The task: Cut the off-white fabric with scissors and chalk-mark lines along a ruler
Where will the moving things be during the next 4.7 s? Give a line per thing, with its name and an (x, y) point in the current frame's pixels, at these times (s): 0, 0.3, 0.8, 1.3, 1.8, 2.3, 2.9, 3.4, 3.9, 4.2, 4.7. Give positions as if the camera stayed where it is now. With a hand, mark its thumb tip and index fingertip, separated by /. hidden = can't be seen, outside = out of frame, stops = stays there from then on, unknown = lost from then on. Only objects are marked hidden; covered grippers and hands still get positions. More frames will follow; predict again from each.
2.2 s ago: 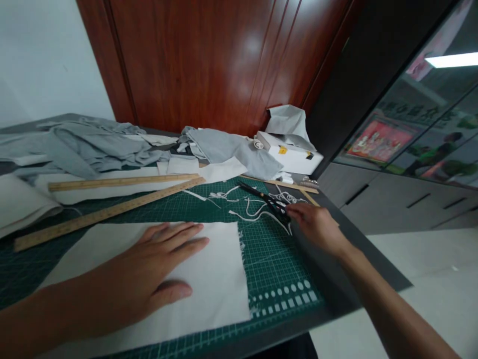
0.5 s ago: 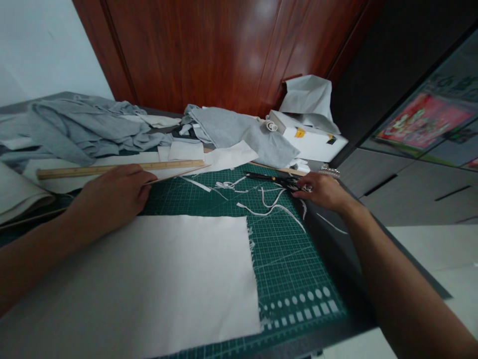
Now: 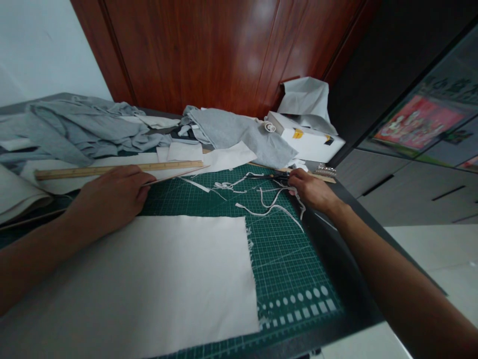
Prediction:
long wooden ruler: (112, 194) (108, 198) (108, 197) (95, 199) (88, 196) (128, 234) (210, 274) (207, 276) (225, 249) (157, 290) (219, 304)
pink tailor's chalk: hidden hidden (290, 184) (228, 280) (242, 255) (268, 208) (248, 253) (245, 247) stops
left hand: (151, 185)/(154, 185) (150, 185)/(154, 185) (149, 185)/(152, 187) (132, 186)/(134, 188) (127, 180)/(127, 182) (158, 190)/(162, 157) (207, 298)/(233, 229) (196, 246)/(224, 251) (206, 203)/(201, 218) (182, 231)/(186, 242) (216, 281)/(223, 280)
right hand: (291, 187)/(289, 185) (289, 193)/(291, 192) (290, 186)/(285, 188) (230, 279)/(216, 257) (243, 259)/(226, 243) (267, 206)/(269, 215) (253, 252)/(243, 248) (247, 249)/(236, 243) (248, 248)/(239, 246) stops

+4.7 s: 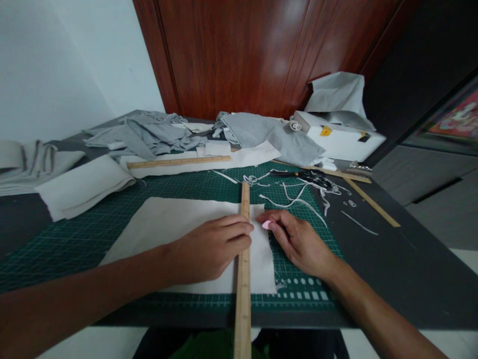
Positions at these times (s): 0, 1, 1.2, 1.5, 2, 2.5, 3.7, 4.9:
long wooden ruler: (244, 259) (242, 240) (243, 239) (246, 243) (247, 248) (238, 238) (253, 248) (252, 246)
pink tailor's chalk: (267, 224) (268, 213) (270, 213) (269, 213) (269, 209) (285, 199) (269, 215) (273, 207)
off-white fabric rectangle with frayed edge: (191, 242) (191, 242) (191, 242) (192, 231) (193, 233) (186, 228) (197, 232) (197, 230)
left hand: (242, 248)/(247, 250) (246, 264)/(251, 209) (244, 264)/(250, 208) (249, 267)/(252, 214) (248, 267)/(250, 212) (237, 251)/(239, 203) (249, 263)/(255, 214) (262, 272)/(255, 206)
right hand: (269, 225)/(261, 224) (271, 215)/(261, 211) (273, 214)/(264, 209) (271, 213)/(262, 207) (270, 209)/(265, 207) (283, 198)/(284, 202) (272, 215)/(266, 213) (274, 206)/(272, 210)

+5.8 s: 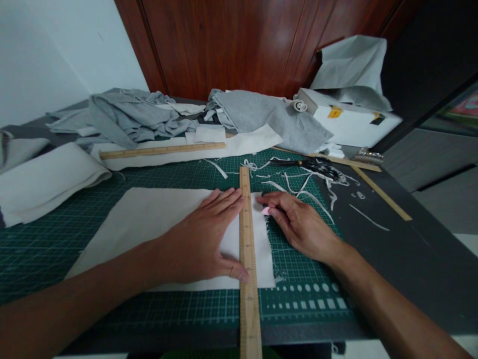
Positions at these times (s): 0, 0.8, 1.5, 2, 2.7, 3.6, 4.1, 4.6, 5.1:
pink tailor's chalk: (267, 210) (267, 212) (273, 206) (274, 208) (264, 218) (265, 213) (280, 198) stops
left hand: (254, 282)/(246, 198) (255, 289)/(257, 210) (243, 283)/(251, 211) unknown
right hand: (268, 211)/(260, 209) (267, 212)/(260, 206) (276, 208)/(271, 206) (277, 208)/(272, 208) (265, 218)/(259, 218) (268, 211)/(267, 215) (280, 194)/(281, 202) stops

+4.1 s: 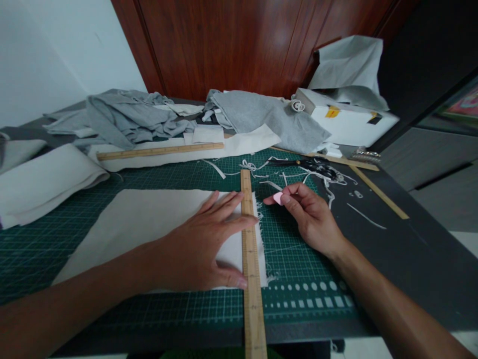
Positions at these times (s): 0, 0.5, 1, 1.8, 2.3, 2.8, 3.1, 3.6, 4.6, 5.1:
pink tailor's chalk: (278, 197) (276, 199) (276, 199) (276, 200) (273, 204) (264, 213) (264, 213) (264, 214) (257, 189) (258, 185)
right hand: (278, 194)/(279, 201) (277, 196)/(279, 202) (277, 196)/(278, 203) (276, 196)/(278, 203) (273, 202)/(273, 207) (266, 211)/(264, 214) (266, 212)/(265, 216) (266, 212)/(264, 215) (248, 191)/(255, 185) (252, 188)/(255, 184)

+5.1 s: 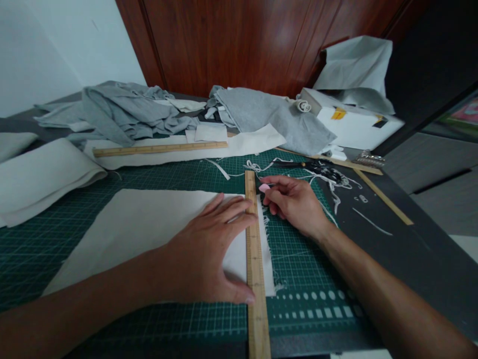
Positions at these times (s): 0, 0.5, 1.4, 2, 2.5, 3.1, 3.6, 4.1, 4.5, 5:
pink tailor's chalk: (264, 187) (276, 183) (263, 195) (262, 195) (262, 195) (261, 195) (261, 196) (261, 202) (262, 220) (267, 254)
right hand: (258, 191)/(261, 186) (267, 185)/(275, 185) (263, 193)/(264, 194) (254, 198)/(264, 195) (258, 200)/(263, 196) (258, 200)/(261, 199) (258, 198)/(261, 198) (260, 206)/(260, 205) (260, 224)/(261, 223) (263, 260)/(263, 263)

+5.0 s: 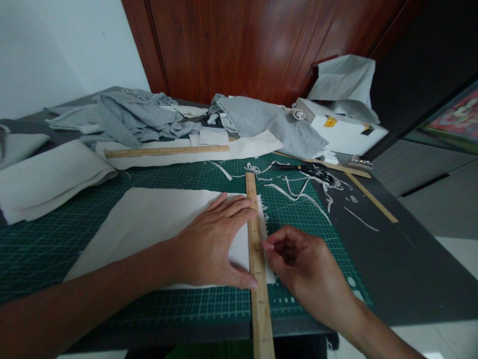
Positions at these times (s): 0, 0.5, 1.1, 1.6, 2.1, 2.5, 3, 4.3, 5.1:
pink tailor's chalk: (267, 245) (271, 273) (274, 290) (281, 227) (274, 274) (270, 276) (266, 249) (258, 191) (267, 178)
left hand: (257, 294)/(259, 216) (258, 288)/(260, 217) (258, 294)/(261, 217) (260, 293)/(262, 214) (256, 292)/(259, 214) (257, 295)/(259, 216) (255, 292)/(258, 215) (256, 293)/(261, 217) (251, 284)/(262, 231)
right hand: (264, 250)/(264, 253) (266, 277)/(266, 286) (265, 298)/(267, 301) (277, 231)/(277, 230) (270, 274)/(276, 273) (270, 277)/(273, 277) (270, 250)/(266, 243) (259, 188)/(260, 180) (264, 179)/(272, 176)

